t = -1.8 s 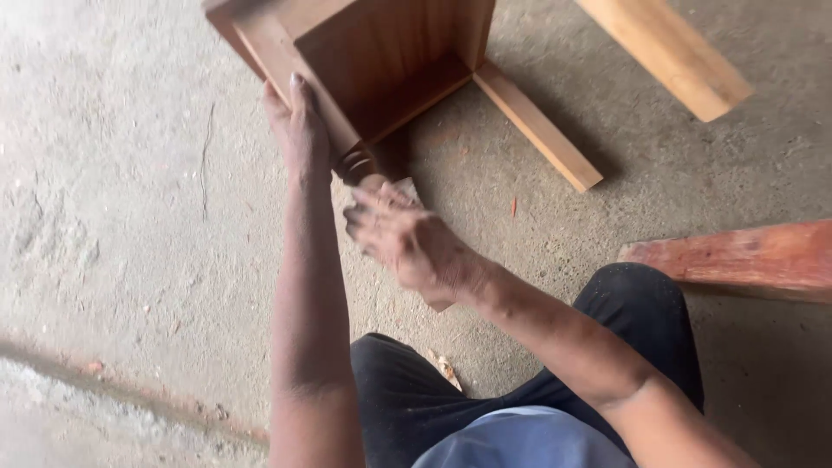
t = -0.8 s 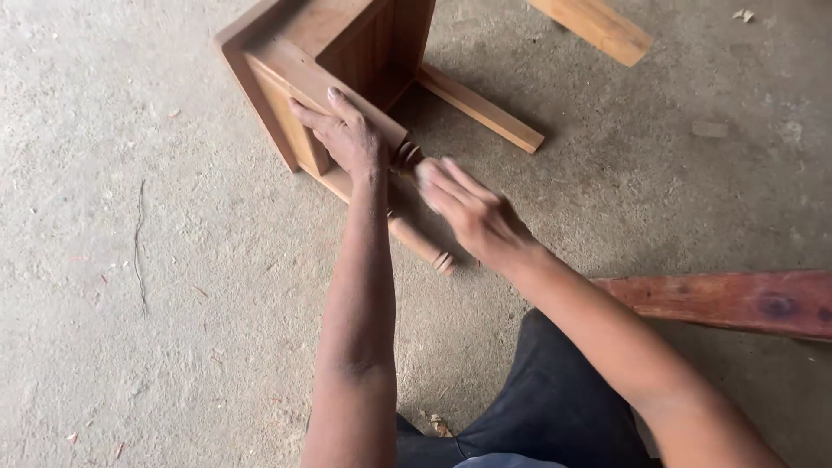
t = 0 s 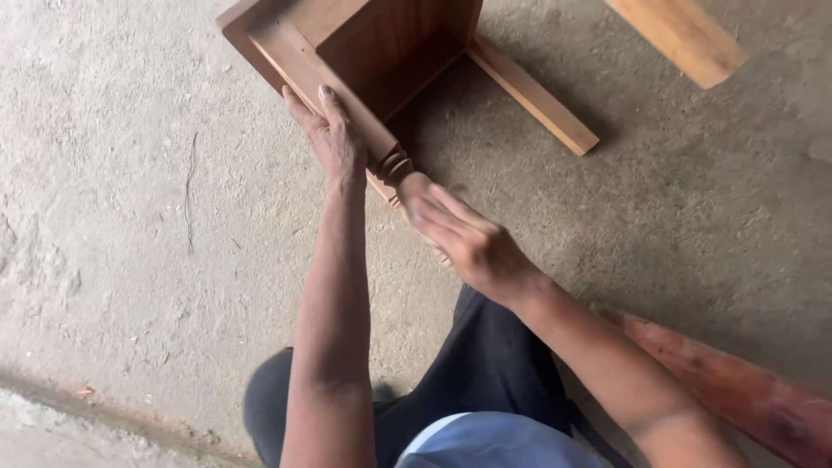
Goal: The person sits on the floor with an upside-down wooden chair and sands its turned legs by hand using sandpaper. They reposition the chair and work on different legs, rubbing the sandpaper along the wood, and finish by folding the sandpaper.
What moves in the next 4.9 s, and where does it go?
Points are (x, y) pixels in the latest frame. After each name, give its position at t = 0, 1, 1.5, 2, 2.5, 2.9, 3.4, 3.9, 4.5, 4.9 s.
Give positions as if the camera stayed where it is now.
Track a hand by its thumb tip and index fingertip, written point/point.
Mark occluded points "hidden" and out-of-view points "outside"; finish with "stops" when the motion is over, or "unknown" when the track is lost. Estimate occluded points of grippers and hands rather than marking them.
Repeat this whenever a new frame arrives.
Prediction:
unfinished wooden chair with turned legs: (351, 65) outside outside outside outside outside outside stops
piece of reddish sandpaper: (422, 208) (466, 214) (465, 209) (439, 249) (374, 299) (506, 295) (408, 269) (398, 274) (401, 284) (401, 288)
left hand: (322, 86)/(281, 84) (349, 68)/(302, 52) (347, 65)/(290, 55) (341, 98)/(332, 93) (371, 280)/(390, 263) (394, 194)/(432, 120) (392, 241)/(410, 233) (384, 262)/(390, 265) (393, 274)/(410, 281) (392, 288)/(401, 287)
right hand: (448, 232)/(421, 217) (436, 221)/(434, 200) (438, 185)/(440, 169) (427, 239)/(448, 209) (350, 294)/(394, 261) (503, 281)/(511, 281) (413, 276)/(424, 268) (416, 306)/(429, 288) (390, 309)/(400, 304) (397, 301)/(404, 300)

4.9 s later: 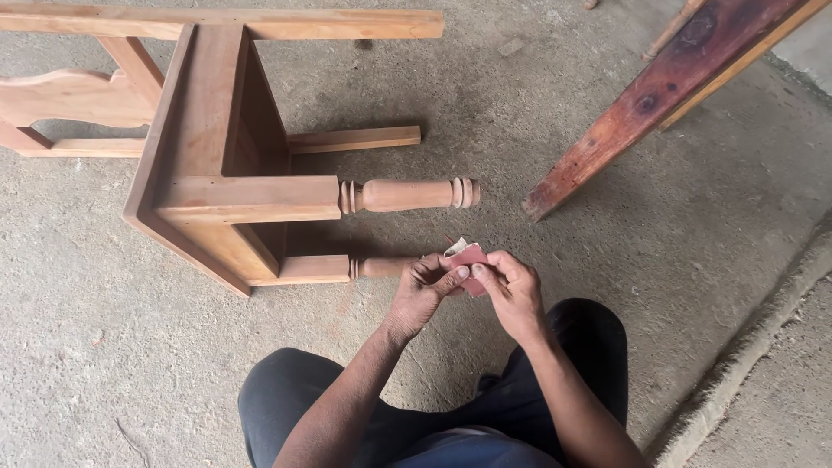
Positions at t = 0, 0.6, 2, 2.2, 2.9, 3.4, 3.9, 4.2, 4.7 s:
piece of reddish sandpaper: (467, 265) (470, 269) (466, 152) (475, 179) (473, 150) (480, 176) (468, 150) (471, 147) (480, 158)
left hand: (462, 273)/(463, 271) (456, 264)/(454, 270) (409, 207)/(371, 185) (409, 209)/(371, 185) (416, 203)/(377, 181) stops
right hand: (477, 269)/(478, 268) (469, 262)/(460, 256) (460, 160)/(472, 163) (461, 167)/(472, 173) (467, 158)/(475, 163) (473, 166)/(479, 168) (465, 148)/(482, 158) (466, 152)/(477, 164) (466, 157)/(477, 169)

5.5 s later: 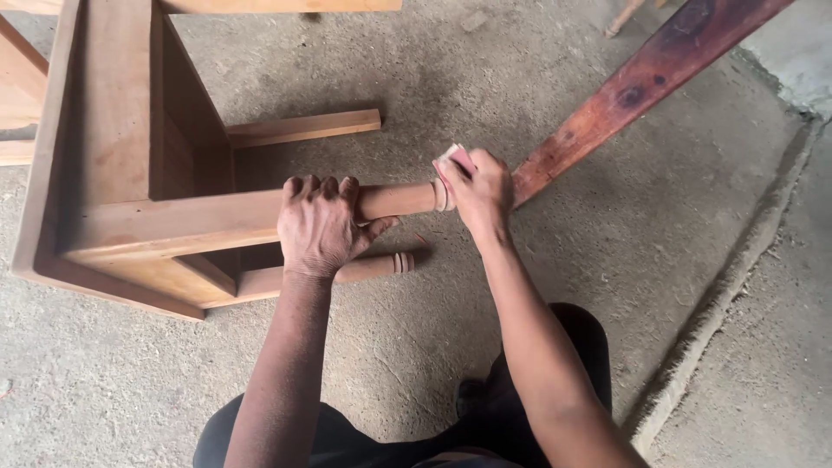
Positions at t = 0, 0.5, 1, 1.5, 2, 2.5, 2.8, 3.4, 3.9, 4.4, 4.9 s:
piece of reddish sandpaper: (455, 164) (460, 168) (454, 165) (468, 186) (480, 182) (486, 196) (469, 191) (473, 194) (472, 193) (470, 164) (484, 199)
left hand: (400, 219)/(346, 192) (398, 224)/(346, 196) (398, 222)/(348, 195) (399, 222)/(346, 196) (398, 222)/(344, 199) (395, 207)/(385, 216) (396, 209)/(387, 211) (396, 204)/(387, 207) (398, 209)/(385, 215) stops
right hand: (442, 163)/(461, 170) (450, 168)/(462, 182) (447, 164)/(453, 170) (456, 172)/(465, 188) (474, 177)/(474, 174) (463, 190)/(468, 192) (449, 180)/(462, 193) (452, 184)/(462, 190) (452, 184)/(466, 197) (455, 180)/(467, 188) (462, 196)/(471, 203)

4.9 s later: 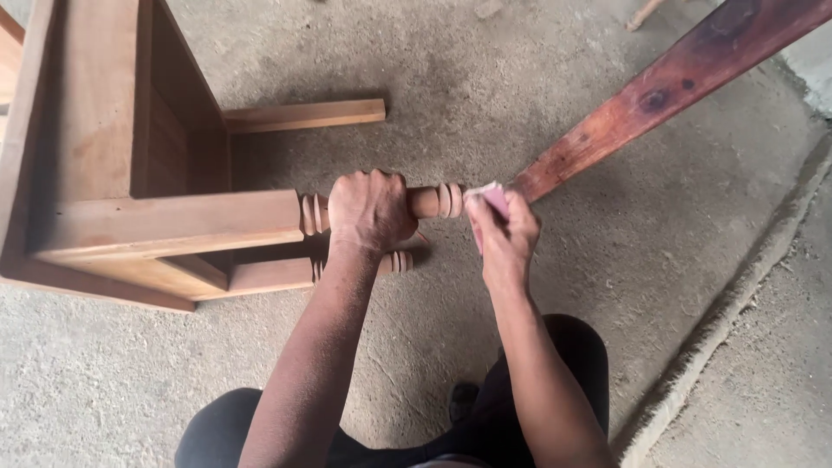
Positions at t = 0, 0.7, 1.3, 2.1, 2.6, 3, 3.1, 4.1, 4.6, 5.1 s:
unfinished wooden chair with turned legs: (123, 159) (123, 161) (125, 175) (122, 166) (129, 160) (131, 159) (129, 157) (129, 158) (135, 160) (138, 167)
piece of reddish sandpaper: (490, 200) (473, 169) (472, 214) (464, 155) (473, 185) (473, 193) (471, 170) (474, 166) (463, 178) (454, 155)
right hand: (468, 195)/(476, 203) (458, 176)/(470, 188) (461, 203)/(470, 212) (452, 157)/(456, 162) (451, 167)/(451, 170) (459, 168)/(460, 172) (461, 162)/(465, 169) (458, 158)/(462, 161) (469, 170)/(472, 174) (440, 160)/(452, 161)

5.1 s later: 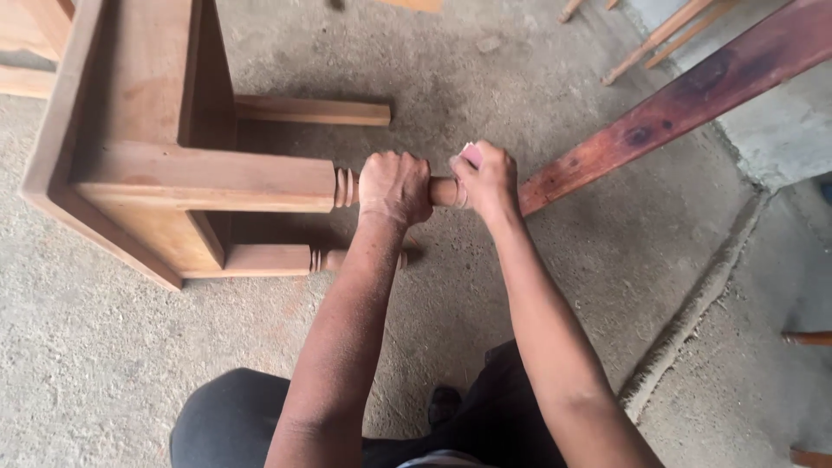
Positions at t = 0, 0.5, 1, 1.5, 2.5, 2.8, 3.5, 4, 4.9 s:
unfinished wooden chair with turned legs: (166, 122) (173, 124) (169, 123) (169, 118) (170, 137) (170, 142) (169, 144) (176, 146) (177, 149)
piece of reddish sandpaper: (471, 156) (483, 181) (475, 153) (480, 201) (480, 157) (482, 164) (477, 153) (471, 156) (478, 174)
right hand: (457, 159)/(467, 162) (464, 166)/(478, 164) (460, 157)/(470, 154) (468, 186)/(478, 179) (467, 165)/(485, 166) (465, 165)/(481, 166) (461, 159)/(478, 162) (463, 160)/(475, 155) (467, 175)/(482, 172)

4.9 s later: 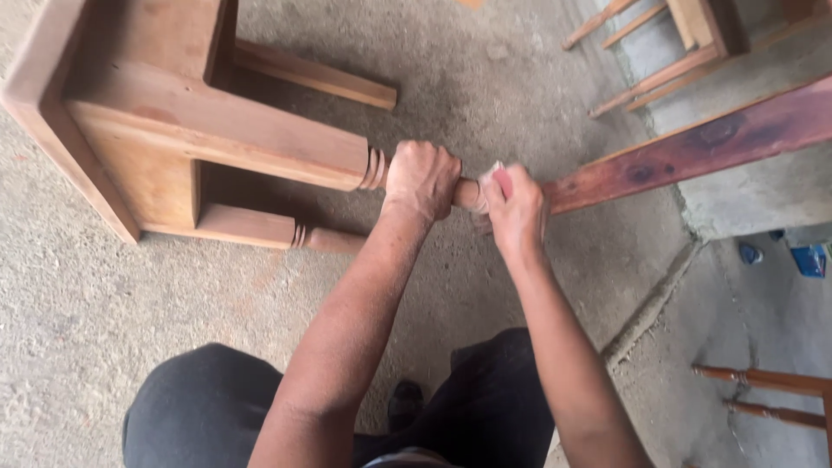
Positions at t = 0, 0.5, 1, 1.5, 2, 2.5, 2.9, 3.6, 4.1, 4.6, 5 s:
unfinished wooden chair with turned legs: (189, 86) (199, 91) (201, 82) (215, 57) (239, 46) (240, 49) (220, 70) (201, 78) (220, 39) (293, 33) (292, 38)
piece of reddish sandpaper: (498, 182) (505, 185) (503, 171) (503, 209) (511, 170) (491, 235) (515, 213) (501, 189) (492, 173) (479, 262) (431, 259)
left hand: (437, 199)/(432, 188) (437, 202)/(433, 190) (438, 207)/(432, 192) (442, 199)/(432, 193) (445, 196)/(435, 197) (440, 197)/(432, 196) (420, 203)/(422, 188) (415, 207)/(418, 196) (417, 204)/(416, 196) (453, 224)/(461, 190) (445, 265)/(434, 248)
right hand: (487, 181)/(501, 181) (483, 184)/(494, 187) (493, 170)/(500, 171) (496, 190)/(508, 193) (500, 171)/(509, 175) (492, 230)/(501, 237) (491, 220)/(504, 220) (491, 225)/(502, 227) (479, 171)/(490, 173) (489, 245)/(489, 246) (408, 274)/(429, 249)

